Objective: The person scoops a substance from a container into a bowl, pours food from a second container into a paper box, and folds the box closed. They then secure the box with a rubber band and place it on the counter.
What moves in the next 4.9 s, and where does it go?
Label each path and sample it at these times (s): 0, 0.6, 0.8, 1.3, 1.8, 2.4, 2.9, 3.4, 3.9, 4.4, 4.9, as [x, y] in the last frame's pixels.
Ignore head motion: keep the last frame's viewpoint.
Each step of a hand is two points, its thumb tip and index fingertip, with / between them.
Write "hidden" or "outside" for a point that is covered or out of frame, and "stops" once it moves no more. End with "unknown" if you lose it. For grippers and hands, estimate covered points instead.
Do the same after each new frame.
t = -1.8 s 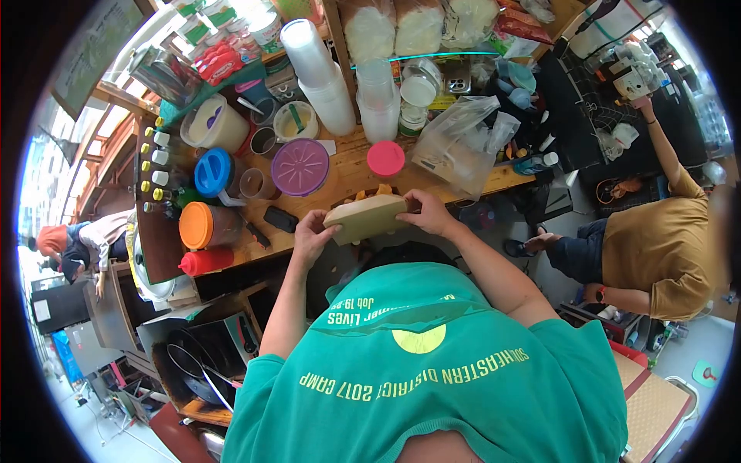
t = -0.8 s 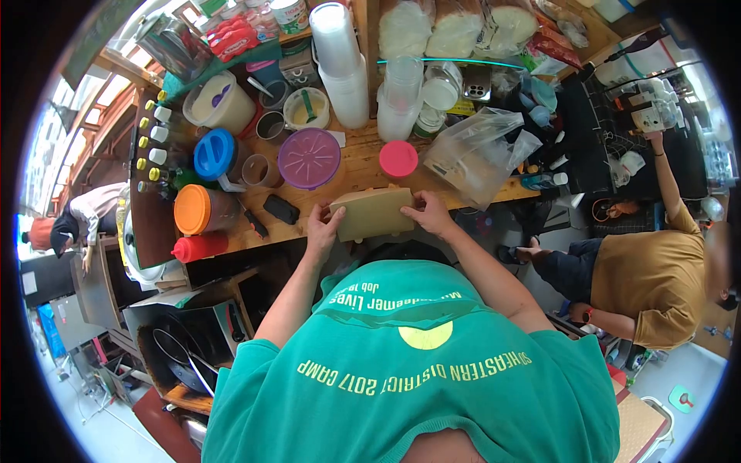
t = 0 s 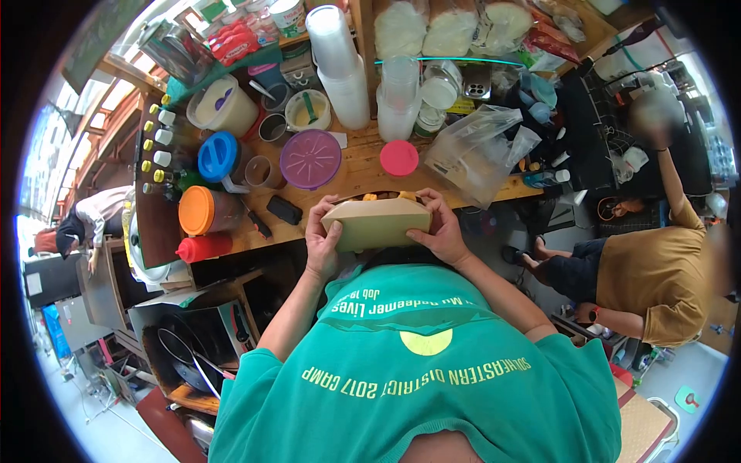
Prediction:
brown paper food box: [376, 222] [436, 235] [466, 241] [519, 259] [539, 268] [537, 279] [538, 286] [533, 288] [534, 287] [538, 290] [542, 294]
left hand: [340, 220]/[336, 206] [388, 225]/[383, 203] [418, 224]/[416, 204] [484, 222]/[482, 210] [515, 227]/[516, 222] [519, 238]/[519, 234] [515, 246]/[516, 240] [510, 251]/[511, 245] [509, 247]/[508, 243] [516, 250]/[515, 246] [522, 252]/[520, 248]
right hand: [409, 231]/[424, 213] [464, 244]/[489, 231] [491, 252]/[512, 242] [542, 272]/[560, 261] [557, 280]/[575, 266] [556, 286]/[568, 265] [565, 289]/[573, 265] [561, 286]/[562, 267] [566, 285]/[563, 263] [576, 283]/[566, 260] [582, 289]/[571, 266]

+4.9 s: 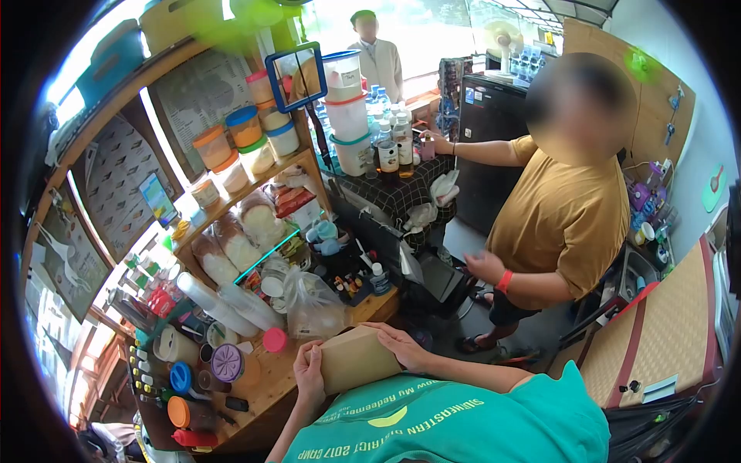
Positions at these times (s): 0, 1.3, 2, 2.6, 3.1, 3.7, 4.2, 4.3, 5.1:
brown paper food box: [359, 358] [358, 357] [340, 369] [301, 357] [288, 355] [281, 360] [285, 360] [285, 360] [315, 356]
left hand: [314, 343]/[321, 342] [318, 342]/[324, 341] [311, 351]/[314, 350] [274, 337]/[278, 338] [269, 331]/[272, 331] [258, 335]/[261, 331] [173, 230]/[171, 227] [175, 230]/[174, 228] [236, 281]/[239, 277]
right hand: [376, 331]/[360, 325] [374, 325]/[364, 331] [354, 336]/[350, 339] [322, 324]/[319, 325] [281, 336]/[295, 331] [266, 353]/[288, 344] [266, 351]/[296, 347] [267, 351]/[296, 349] [297, 346]/[322, 344]

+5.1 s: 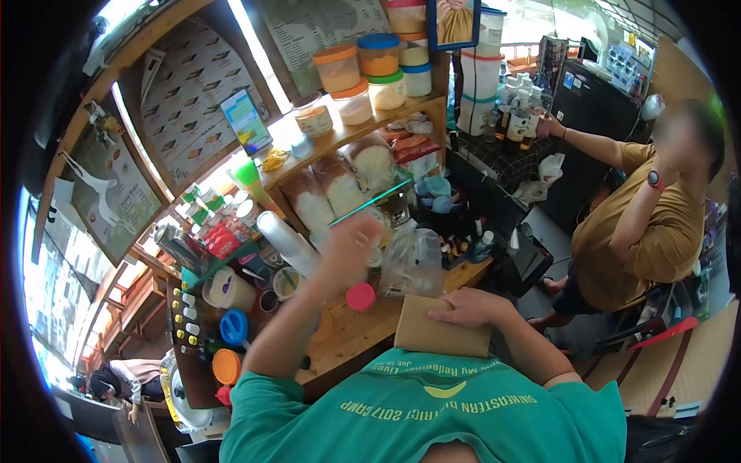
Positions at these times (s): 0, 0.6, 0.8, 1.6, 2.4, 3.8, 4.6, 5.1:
brown paper food box: [441, 328] [505, 322] [514, 321] [523, 321] [531, 308] [407, 330] [373, 337] [361, 333]
yellow rubber band: hidden [503, 289] [515, 292] [517, 279] [532, 312] [404, 332] [374, 332] [359, 332]
left hand: [376, 235]/[377, 231] [504, 289]/[500, 288] [511, 292]/[507, 293] [507, 309]/[495, 274] [523, 331]/[515, 316] [278, 252]/[274, 253] stops
right hand: [430, 317]/[444, 314] [512, 297]/[510, 294] [528, 313]/[531, 306] [538, 328]/[548, 306] [538, 311]/[553, 299] [408, 334]/[422, 338] [375, 354]/[380, 349] [361, 359]/[361, 349]

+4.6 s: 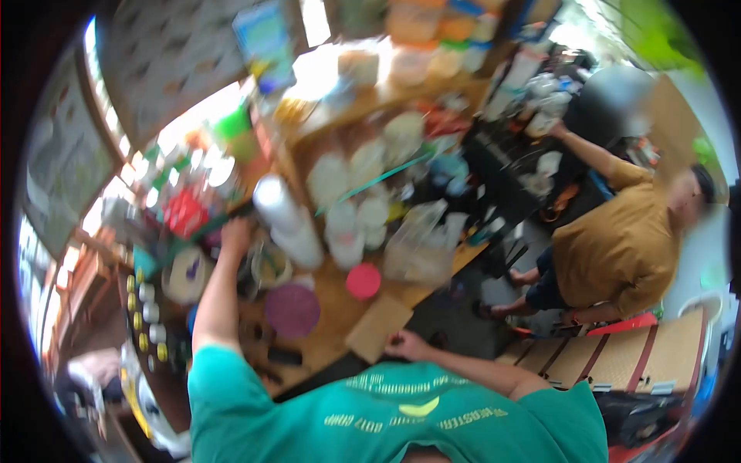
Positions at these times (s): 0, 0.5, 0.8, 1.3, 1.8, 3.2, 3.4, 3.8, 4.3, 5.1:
brown paper food box: [379, 328] [363, 322] stops
yellow rubber band: [384, 322] [363, 321] stops
small wooden pick: hidden hidden hidden [246, 228] hidden [461, 316] [458, 322] [427, 331] [388, 341] [362, 324]
left hand: [257, 227]/[250, 227] [255, 229]/[252, 227] [255, 224]/[251, 222] [246, 218]/[244, 217] [237, 244]/[241, 246] [470, 330]/[467, 319] [463, 321]/[460, 312] [428, 331]/[428, 321] [388, 342]/[386, 347] [350, 325]/[347, 330]
right hand: [384, 347]/[387, 340] [371, 355]/[365, 342] [364, 352]/[358, 336] [369, 356]/[365, 337] [385, 346]/[375, 336] [460, 338]/[455, 341] [456, 327]/[449, 326] [428, 331]/[427, 333] [391, 340]/[387, 339] [371, 335]/[366, 326]

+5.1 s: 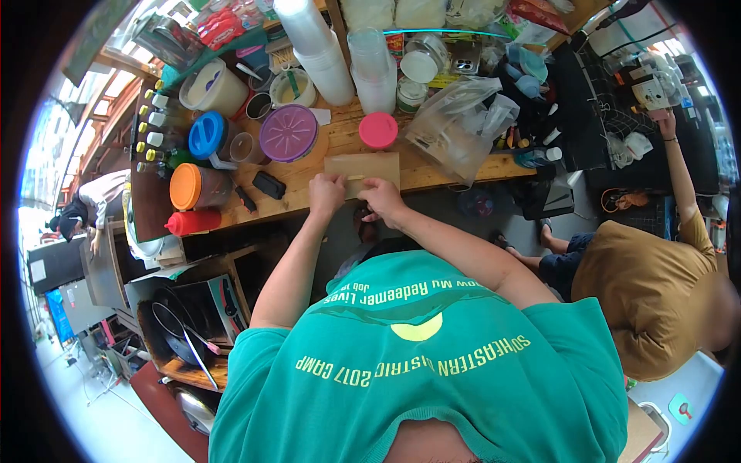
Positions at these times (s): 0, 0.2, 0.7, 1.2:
left hand: [343, 172]/[339, 178] [345, 172]/[343, 180] [352, 173]/[347, 179] [229, 239]/[231, 244]
right hand: [358, 191]/[360, 182] [355, 189]/[354, 181] [366, 176]/[367, 172] [362, 177]/[364, 173]

